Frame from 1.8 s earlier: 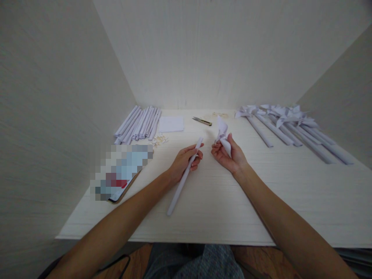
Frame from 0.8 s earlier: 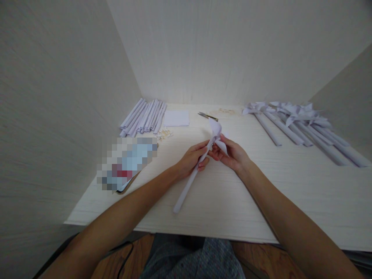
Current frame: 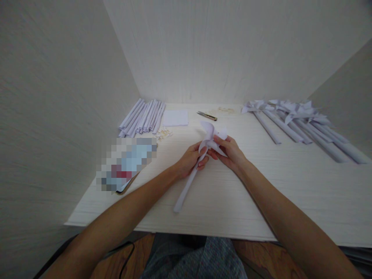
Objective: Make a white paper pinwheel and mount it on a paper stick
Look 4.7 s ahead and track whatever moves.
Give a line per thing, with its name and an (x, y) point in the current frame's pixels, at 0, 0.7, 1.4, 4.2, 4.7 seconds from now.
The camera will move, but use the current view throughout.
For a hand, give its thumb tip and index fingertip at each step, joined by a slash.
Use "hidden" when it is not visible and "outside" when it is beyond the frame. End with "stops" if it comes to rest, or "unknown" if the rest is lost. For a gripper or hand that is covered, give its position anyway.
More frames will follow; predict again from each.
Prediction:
rolled white paper stick: (191, 177) (198, 179) (193, 169) (198, 161) (198, 157)
white paper pinwheel head: (210, 141) (213, 141) (188, 126) (189, 120) (187, 117)
left hand: (212, 146)/(213, 150) (214, 146)/(213, 152) (193, 132)/(195, 143) (194, 135)/(198, 137) (195, 135)/(197, 137)
right hand: (212, 136)/(213, 139) (213, 136)/(214, 140) (206, 143)/(212, 147) unknown

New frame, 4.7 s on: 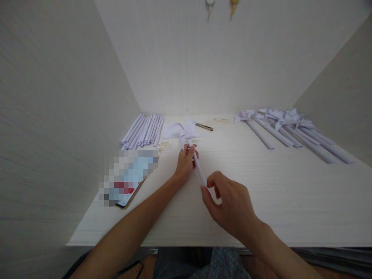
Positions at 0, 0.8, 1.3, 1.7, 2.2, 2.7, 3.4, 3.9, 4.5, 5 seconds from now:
rolled white paper stick: (198, 167) (200, 156) (219, 143) (289, 133) (292, 136) (292, 139) (296, 141) (299, 149) stops
white paper pinwheel head: (186, 132) (191, 128) (206, 117) (274, 110) (280, 116) (279, 120) (281, 122) (284, 121) hidden hidden
left hand: (194, 146)/(196, 148) (203, 149)/(201, 150) (202, 150)/(199, 148) (203, 153)/(199, 148) (204, 153)/(200, 149) (205, 153)/(200, 149) (206, 153)/(201, 149) (205, 154)/(201, 158) (205, 154)/(202, 159) (199, 146)/(201, 147)
right hand: (207, 190)/(209, 194) (205, 171)/(203, 172) (230, 158)/(226, 156) (299, 143)/(298, 143) (299, 147)/(299, 147) (298, 147)/(298, 149) (303, 146)/(303, 147) (243, 148)/(241, 152) (211, 153)/(210, 157) (211, 152)/(209, 157)

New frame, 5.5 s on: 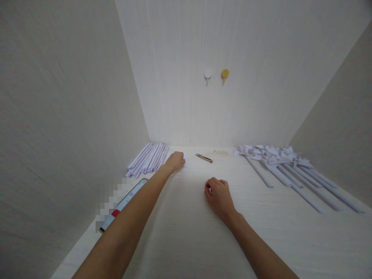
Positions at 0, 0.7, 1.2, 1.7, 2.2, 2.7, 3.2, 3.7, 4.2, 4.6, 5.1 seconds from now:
square white paper sheet: (178, 158) (176, 156) (211, 148) (207, 179) (205, 182) (202, 172) (202, 176) (201, 180) (202, 183) (202, 183) (200, 189)
left hand: (183, 159)/(183, 161) (183, 162)/(184, 161) (194, 152)/(191, 158) (195, 181)/(190, 186) (196, 183)/(191, 184) (193, 177)/(187, 181) (191, 181)/(190, 176) (190, 179)/(191, 177) (191, 176)/(189, 178) (194, 180)/(193, 181) (190, 176)/(189, 181)
right hand: (208, 186)/(205, 189) (207, 187)/(204, 190) (218, 173)/(214, 172) (221, 174)/(222, 177) (219, 177)/(221, 183) (222, 176)/(222, 166) (205, 192)/(205, 185) (213, 185)/(208, 178) (214, 181)/(219, 194) (213, 183)/(212, 186) (214, 188)/(210, 183)

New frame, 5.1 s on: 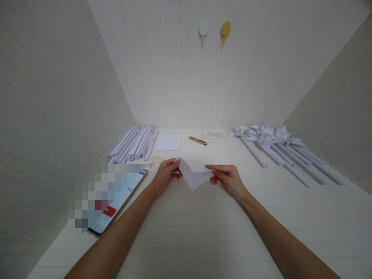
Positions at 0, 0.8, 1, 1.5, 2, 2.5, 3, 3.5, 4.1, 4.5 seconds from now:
square white paper sheet: (195, 174) (188, 174) (188, 178) (195, 187) (193, 188) (190, 185) (189, 183) stops
left hand: (183, 161)/(182, 166) (188, 162)/(185, 155) (191, 164)/(188, 155) (199, 172)/(196, 160) (196, 170)/(193, 160) (192, 165)/(187, 161) (190, 165)/(185, 167) (188, 164)/(186, 163) (182, 160)/(187, 166) (182, 160)/(189, 158)
right hand: (210, 172)/(206, 167) (201, 190)/(192, 175) (206, 174)/(201, 169) (197, 178)/(204, 182) (193, 179)/(203, 183) (193, 179)/(195, 174) (188, 186)/(189, 184) (187, 187)/(189, 189) (188, 184)/(190, 187) (189, 183)/(191, 186)

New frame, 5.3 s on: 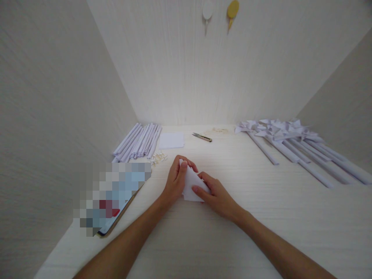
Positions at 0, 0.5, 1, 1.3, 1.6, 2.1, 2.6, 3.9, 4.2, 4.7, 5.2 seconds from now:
left hand: (186, 159)/(190, 166) (189, 162)/(187, 171) (190, 161)/(189, 165) (191, 161)/(193, 157) (185, 157)/(193, 156) (187, 158)/(191, 156) (185, 159)/(187, 159) (187, 160)/(188, 161) (187, 160)/(188, 160) (187, 159)/(188, 160) (184, 159)/(184, 163)
right hand: (192, 187)/(193, 186) (190, 190)/(193, 193) (190, 185)/(195, 194) (192, 181)/(194, 192) (194, 179)/(197, 192) (193, 181)/(194, 192) (192, 182)/(193, 193) (191, 184)/(192, 194) (190, 184)/(192, 194) (190, 185)/(194, 195) (190, 185)/(195, 196)

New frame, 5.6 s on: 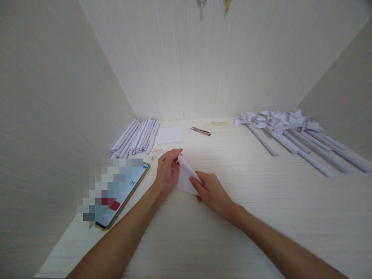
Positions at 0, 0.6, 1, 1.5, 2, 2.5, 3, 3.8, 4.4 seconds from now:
square white paper sheet: (186, 176) (187, 174) (187, 171) (197, 157) (204, 157) stops
left hand: (179, 151)/(178, 152) (184, 152)/(186, 151) (181, 149)/(179, 151) (179, 148)/(178, 148) (183, 151)/(183, 149) stops
right hand: (190, 178)/(194, 190) (192, 177)/(194, 187) (192, 177)/(196, 184) (215, 151)/(219, 153) (223, 148)/(225, 148) (225, 147)/(226, 145) (226, 146)/(228, 146) stops

